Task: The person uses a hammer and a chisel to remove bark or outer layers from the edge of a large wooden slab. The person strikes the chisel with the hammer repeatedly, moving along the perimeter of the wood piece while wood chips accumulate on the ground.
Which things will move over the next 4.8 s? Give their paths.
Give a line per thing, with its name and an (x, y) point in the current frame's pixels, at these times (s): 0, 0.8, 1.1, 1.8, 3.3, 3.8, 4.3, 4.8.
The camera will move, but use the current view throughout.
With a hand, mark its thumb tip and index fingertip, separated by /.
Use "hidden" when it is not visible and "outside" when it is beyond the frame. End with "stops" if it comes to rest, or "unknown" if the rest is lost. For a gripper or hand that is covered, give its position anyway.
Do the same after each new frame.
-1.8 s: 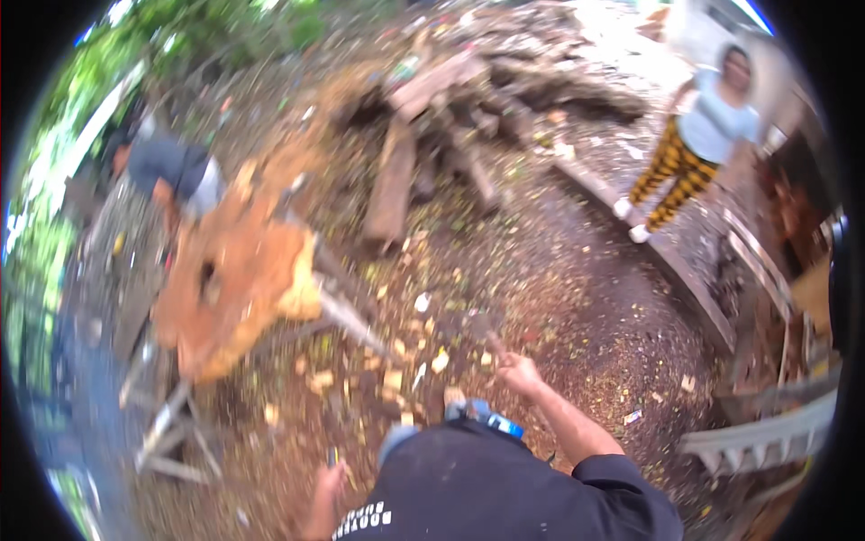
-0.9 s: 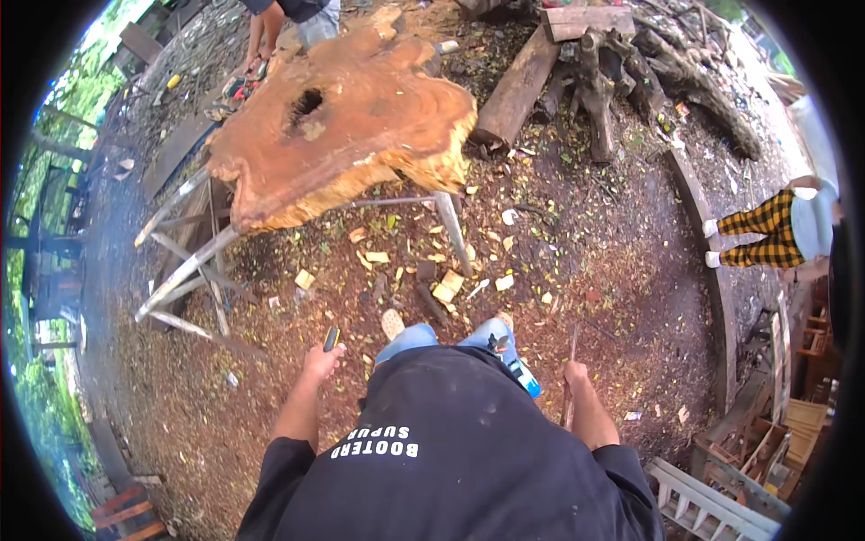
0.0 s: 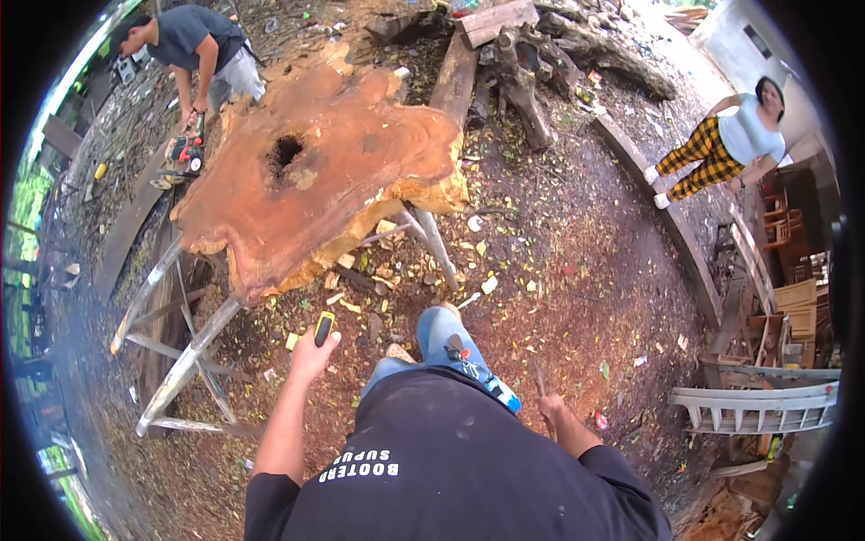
claw hammer with wooden handle: (543, 395) (567, 349) (558, 369) (568, 329) (477, 122) (477, 111) (489, 83) (493, 54)
chisel with yellow and black handle: (322, 333) (386, 128) (408, 128) (424, 128) (430, 132) (429, 137) stops
left hand: (336, 332)/(324, 338) (403, 103)/(397, 110) (425, 110)/(420, 116) (448, 117)/(444, 128) (452, 120)/(449, 133) (449, 132)/(443, 146) stops
right hand: (536, 397)/(537, 405) (561, 352)/(559, 358) (549, 377)/(550, 381) (559, 331)/(558, 331) (508, 122)/(518, 111) (512, 129)/(517, 118) (515, 111)/(523, 100) (507, 91)/(519, 79)

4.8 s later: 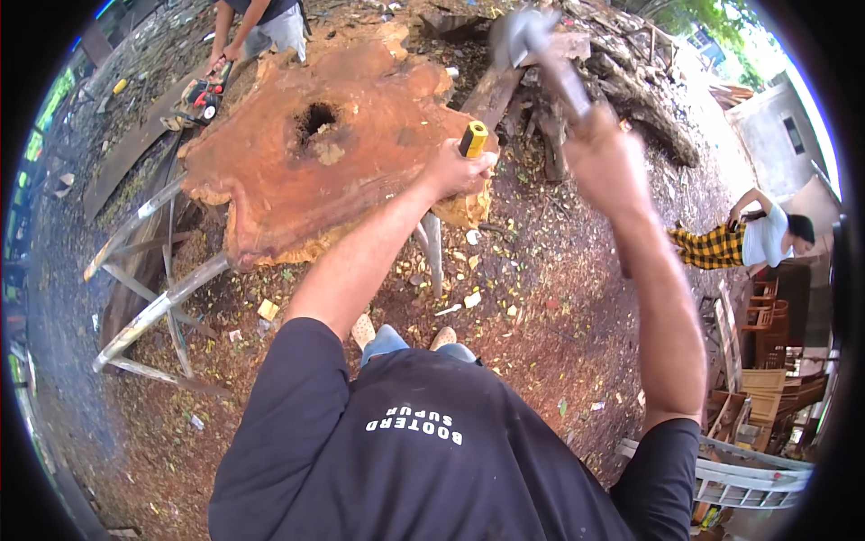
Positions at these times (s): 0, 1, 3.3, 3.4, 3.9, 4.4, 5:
claw hammer with wooden handle: (570, 95) (576, 110) (565, 97) (555, 105) (627, 105) (611, 114) (489, 190)
chisel with yellow and black handle: (468, 149) (458, 158) (445, 148) (445, 149) (446, 154) (446, 158) (440, 175)
left hand: (491, 155)/(485, 165) (480, 165)/(478, 159) (479, 145)/(468, 150) (479, 144)/(469, 149) (471, 158)/(458, 157) (466, 163)/(458, 157) (459, 180)/(452, 167)
right hand: (572, 135)/(586, 127) (555, 134)/(566, 130) (546, 142)/(555, 129) (541, 145)/(550, 134) (576, 118)/(594, 112) (570, 142)/(580, 132) (508, 210)/(517, 201)

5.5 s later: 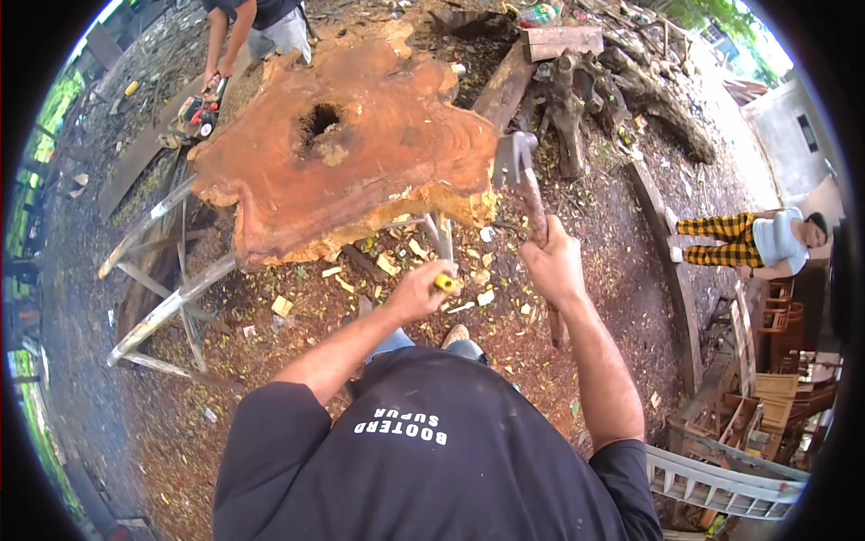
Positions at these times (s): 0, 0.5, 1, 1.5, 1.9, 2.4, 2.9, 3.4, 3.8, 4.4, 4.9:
claw hammer with wooden handle: (537, 223) (557, 259) (556, 265) (626, 134) (562, 99) (551, 114) (528, 170) (556, 210) (552, 208) (485, 159) (486, 163)
chisel with yellow and black handle: (441, 283) (421, 141) (419, 140) (433, 141) (438, 144) (430, 155) (422, 198) (413, 142) (413, 142) (427, 146) (429, 150)
left hand: (459, 283)/(453, 269) (446, 127)/(433, 123) (446, 130)/(434, 123) (456, 146)/(449, 138) (460, 151)/(447, 141) (452, 163)/(443, 151) (440, 203)/(432, 191) (442, 143)/(427, 135) (443, 144)/(426, 133) (455, 152)/(435, 136) (456, 153)/(435, 129)
right hand: (534, 239)/(538, 233) (546, 272)/(549, 266) (547, 279)/(549, 274) (583, 148)/(593, 144) (563, 132)/(575, 122) (546, 154)/(557, 146) (529, 200)/(537, 191) (548, 225)/(554, 214) (545, 228)/(551, 218) (505, 173)/(518, 162) (509, 178)/(519, 165)

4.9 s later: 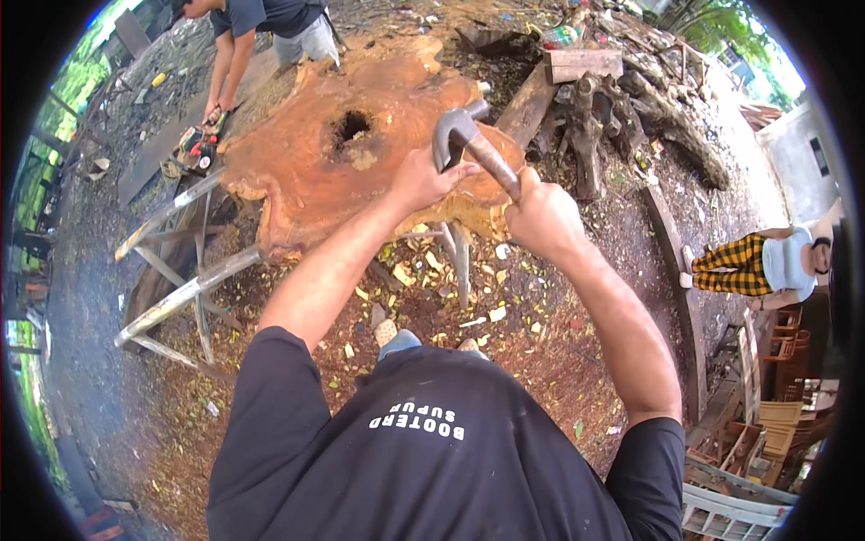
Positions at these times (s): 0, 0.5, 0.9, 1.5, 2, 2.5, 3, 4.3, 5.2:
claw hammer with wooden handle: (503, 176) (494, 189) (545, 203) (564, 254) (565, 254) (561, 183) (537, 166) (539, 228) (471, 199)
chisel with yellow and black handle: (449, 162) (441, 176) (422, 229) (418, 165) (418, 165) (428, 174) (428, 177) (407, 170) (417, 181)
left hand: (475, 166)/(455, 143) (464, 180)/(448, 163) (446, 234)/(440, 219) (441, 171)/(431, 157) (441, 173)/(431, 156) (447, 186)/(438, 171) (455, 188)/(441, 171) (429, 182)/(417, 170) (438, 191)/(423, 181)
right hand: (524, 191)/(534, 179) (513, 206)/(523, 195) (540, 220)/(550, 215) (557, 267)/(559, 262) (557, 267)/(560, 263) (548, 215)/(560, 205) (524, 209)/(540, 191) (535, 248)/(541, 238) (493, 220)/(506, 203)

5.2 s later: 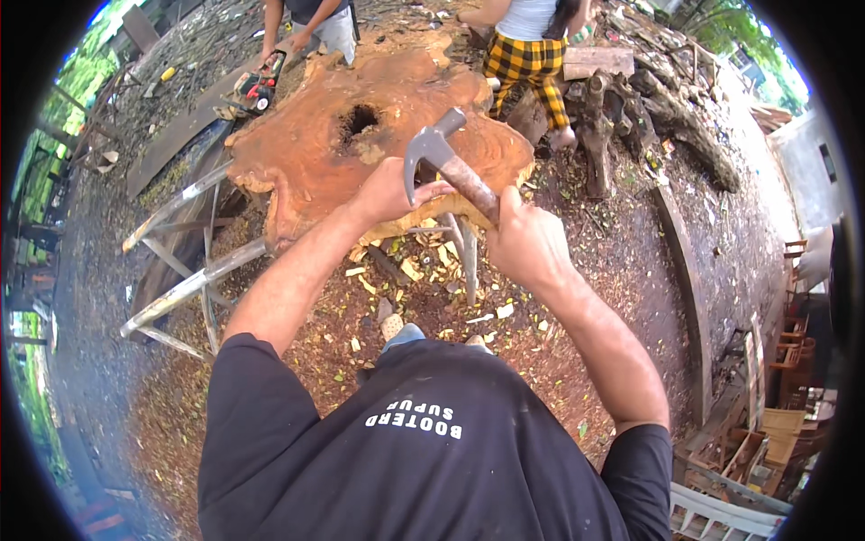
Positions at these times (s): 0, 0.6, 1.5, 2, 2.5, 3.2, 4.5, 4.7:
claw hammer with wooden handle: (477, 193) (496, 164) (510, 146) (563, 131) (561, 145) (498, 165) (561, 272) (556, 297)
chisel with yellow and black handle: (424, 174) (422, 179) (423, 181) (423, 182) (425, 184) (426, 186) (453, 263) (415, 173)
left hand: (445, 185)/(430, 175) (444, 190)/(432, 171) (445, 193)/(433, 171) (443, 195)/(433, 176) (446, 198)/(435, 178) (445, 196)/(437, 179) (465, 269)/(463, 252) (437, 186)/(430, 172)
right hand: (500, 214)/(513, 198) (506, 210)/(522, 195) (520, 194)/(536, 178) (519, 188)/(540, 175) (515, 191)/(533, 180) (523, 196)/(533, 190) (551, 282)/(557, 278) (547, 305)/(550, 301)

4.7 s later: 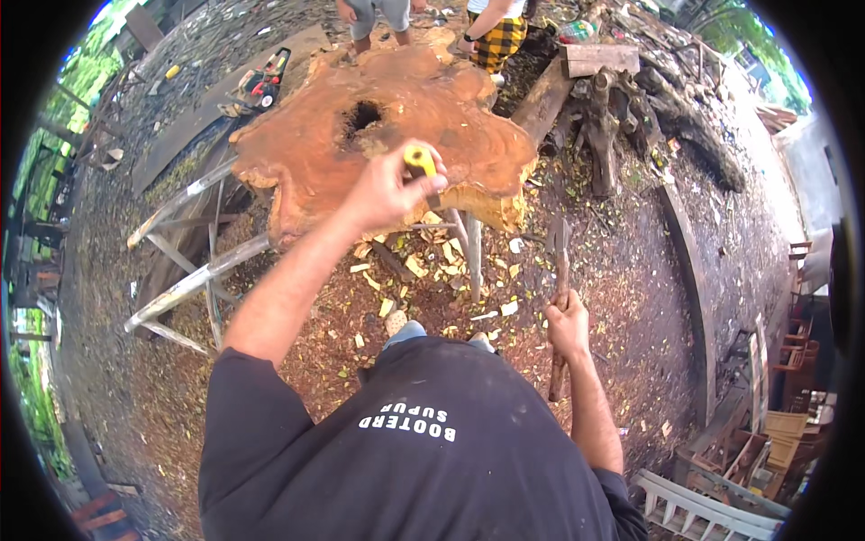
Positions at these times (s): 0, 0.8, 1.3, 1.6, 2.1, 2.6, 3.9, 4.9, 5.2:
claw hammer with wooden handle: (561, 295) (557, 293) (526, 136) (492, 142) (516, 121) (548, 128) (505, 152) (536, 246) (534, 245)
chisel with yellow and black handle: (420, 166) (407, 158) (414, 157) (419, 161) (414, 163) (415, 167) (420, 191) (398, 158) (396, 157)
left hand: (442, 180)/(436, 166) (424, 161)/(419, 146) (431, 166)/(427, 155) (435, 172)/(428, 159) (435, 175)/(427, 161) (434, 179)/(430, 163) (430, 201)/(423, 181) (411, 166)/(408, 147) (408, 163)/(406, 146)
right hand: (552, 303)/(555, 299) (547, 302)/(549, 299) (520, 189)/(536, 178) (514, 187)/(529, 168) (523, 177)/(543, 165) (522, 176)/(544, 165) (496, 194)/(516, 181) (531, 261)/(540, 255) (530, 263)/(539, 257)

